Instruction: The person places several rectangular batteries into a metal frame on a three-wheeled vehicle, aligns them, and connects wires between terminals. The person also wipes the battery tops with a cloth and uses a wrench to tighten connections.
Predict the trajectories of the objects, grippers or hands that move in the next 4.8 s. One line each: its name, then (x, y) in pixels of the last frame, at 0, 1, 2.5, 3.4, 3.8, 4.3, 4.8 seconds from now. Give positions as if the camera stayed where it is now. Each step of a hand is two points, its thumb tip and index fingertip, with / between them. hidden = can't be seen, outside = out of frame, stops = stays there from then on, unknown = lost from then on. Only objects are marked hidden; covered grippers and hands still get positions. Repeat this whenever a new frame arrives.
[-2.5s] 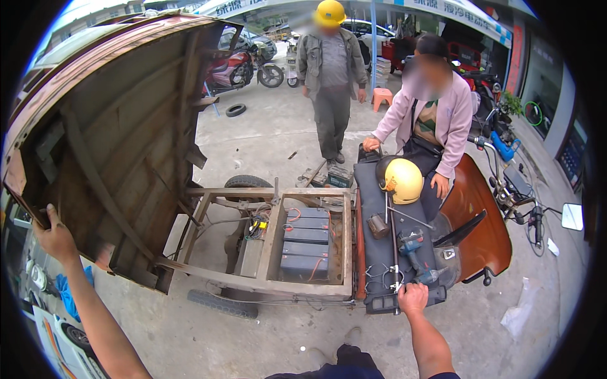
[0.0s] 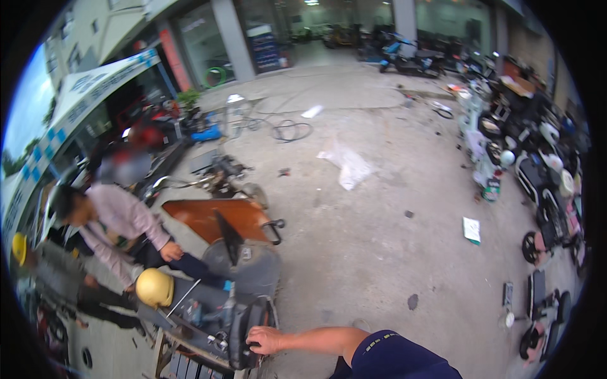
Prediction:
green and white plastic bag: (471, 230) (471, 230) (471, 230) (463, 221) (471, 160) (454, 133) (426, 121)
left hand: outside (295, 259)/(292, 256) (460, 185)/(458, 184) (464, 198)/(460, 196) (468, 156)/(461, 157) (445, 127)/(446, 127) (421, 122)/(417, 120)
right hand: (252, 348)/(249, 342) (403, 269)/(405, 273) (474, 251)/(477, 256) (465, 226)/(465, 228) (475, 168)/(472, 166) (456, 127)/(451, 126) (433, 121)/(423, 114)

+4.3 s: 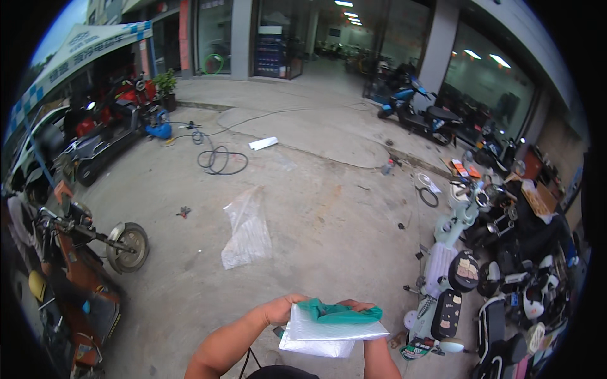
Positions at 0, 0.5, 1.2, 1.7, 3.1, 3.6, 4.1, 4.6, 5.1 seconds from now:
green and white plastic bag: (332, 326) (243, 305) (203, 284) (148, 341) hidden hidden hidden hidden (59, 353)
left hand: (310, 316)/(319, 312) (223, 305)/(223, 294) (179, 294)/(172, 279) (153, 356)/(141, 338) unknown
right hand: (349, 314)/(341, 307) (271, 305)/(257, 282) (217, 293)/(199, 275) (156, 328)/(145, 324) unknown

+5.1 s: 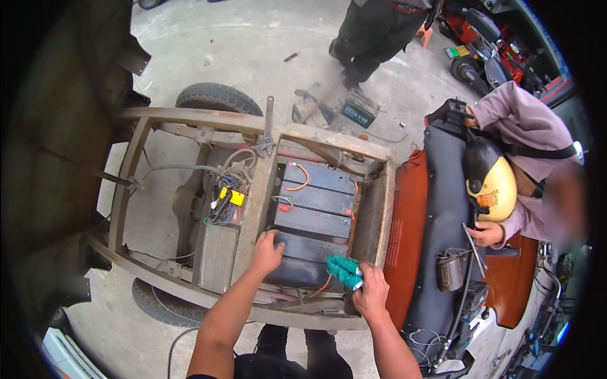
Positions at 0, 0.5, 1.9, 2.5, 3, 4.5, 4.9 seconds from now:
green and white plastic bag: (345, 271) (327, 239) (299, 240) (306, 242) (306, 241) (310, 237) (310, 237)
left hand: (282, 245)/(276, 233) (286, 234)/(282, 234) (295, 237)/(284, 238) (302, 246)/(294, 236) (300, 242)/(290, 244) (285, 228)/(267, 223) (283, 230)/(266, 224)
right hand: (361, 283)/(359, 267) (340, 248)/(339, 233) (315, 249)/(311, 238) (320, 251)/(322, 248) (302, 260)/(313, 244) (330, 234)/(354, 220) (324, 238)/(352, 224)

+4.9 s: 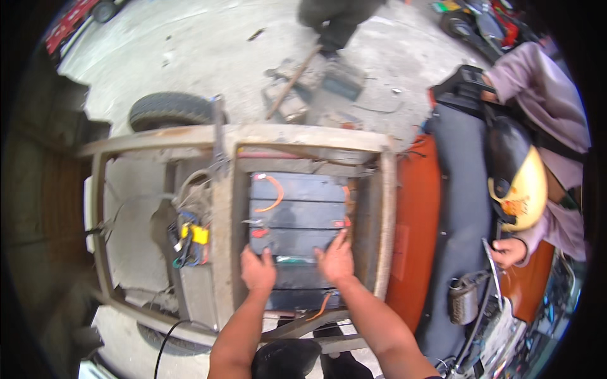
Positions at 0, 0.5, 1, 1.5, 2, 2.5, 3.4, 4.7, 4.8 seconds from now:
T-handle socket wrench: (494, 273) (494, 273) (494, 273) (494, 273) (494, 273) (499, 262) (488, 290) (498, 320) (495, 340)
left hand: (266, 250)/(248, 245) (254, 233)/(253, 224) (251, 239)/(245, 232) (244, 236)/(239, 229) (250, 238)/(245, 230) (253, 241)/(245, 228) (211, 326)/(199, 317) (303, 312)/(305, 304) (322, 303)/(325, 298)
right hand: (316, 250)/(348, 230) (315, 249)/(346, 229) (313, 248)/(346, 228) (321, 257)/(335, 242) (483, 269)/(504, 257) (496, 275)/(498, 274) (476, 287)/(473, 298) (468, 331)/(467, 342) (463, 372)/(455, 378)

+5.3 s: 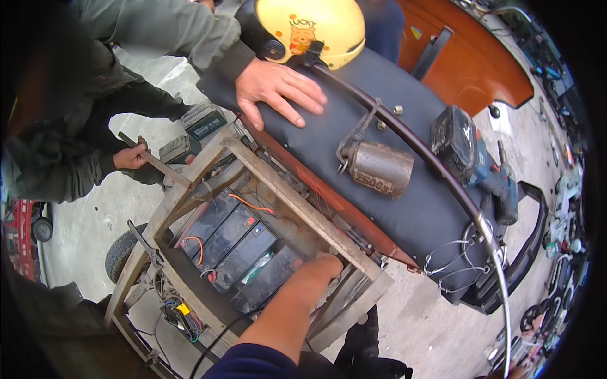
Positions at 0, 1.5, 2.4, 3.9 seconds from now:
T-handle socket wrench: (503, 298) (376, 338) (348, 340) (325, 311)
left hand: (334, 274)/(335, 269) (330, 303)/(338, 299) (308, 279)/(305, 275) (303, 280)/(302, 276)

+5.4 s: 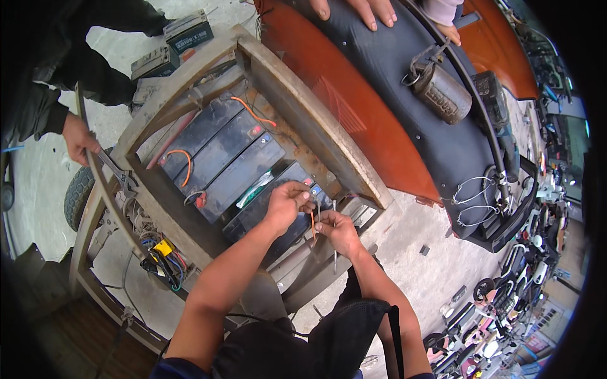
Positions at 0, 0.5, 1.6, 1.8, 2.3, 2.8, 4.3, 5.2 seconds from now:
T-handle socket wrench: (335, 237) (341, 244) (342, 225) (341, 229) (338, 231) (344, 226) (339, 235) (334, 233)
short orange battery wire: (313, 221) (314, 225) (311, 204) (311, 203) (315, 214) stops
left hand: (307, 193)/(309, 190) (315, 197)/(316, 194) (317, 225)/(322, 225) (318, 225)/(323, 224) (289, 206)/(291, 205) (267, 208)/(269, 206) (283, 159)/(283, 156) (294, 110)/(295, 102)
right hand: (315, 224)/(313, 221) (335, 201)/(323, 225) (321, 230)/(324, 226) (321, 230)/(325, 228) (322, 228)/(326, 224) (330, 227)/(333, 223) (322, 237)/(325, 233) (328, 231)/(331, 229)

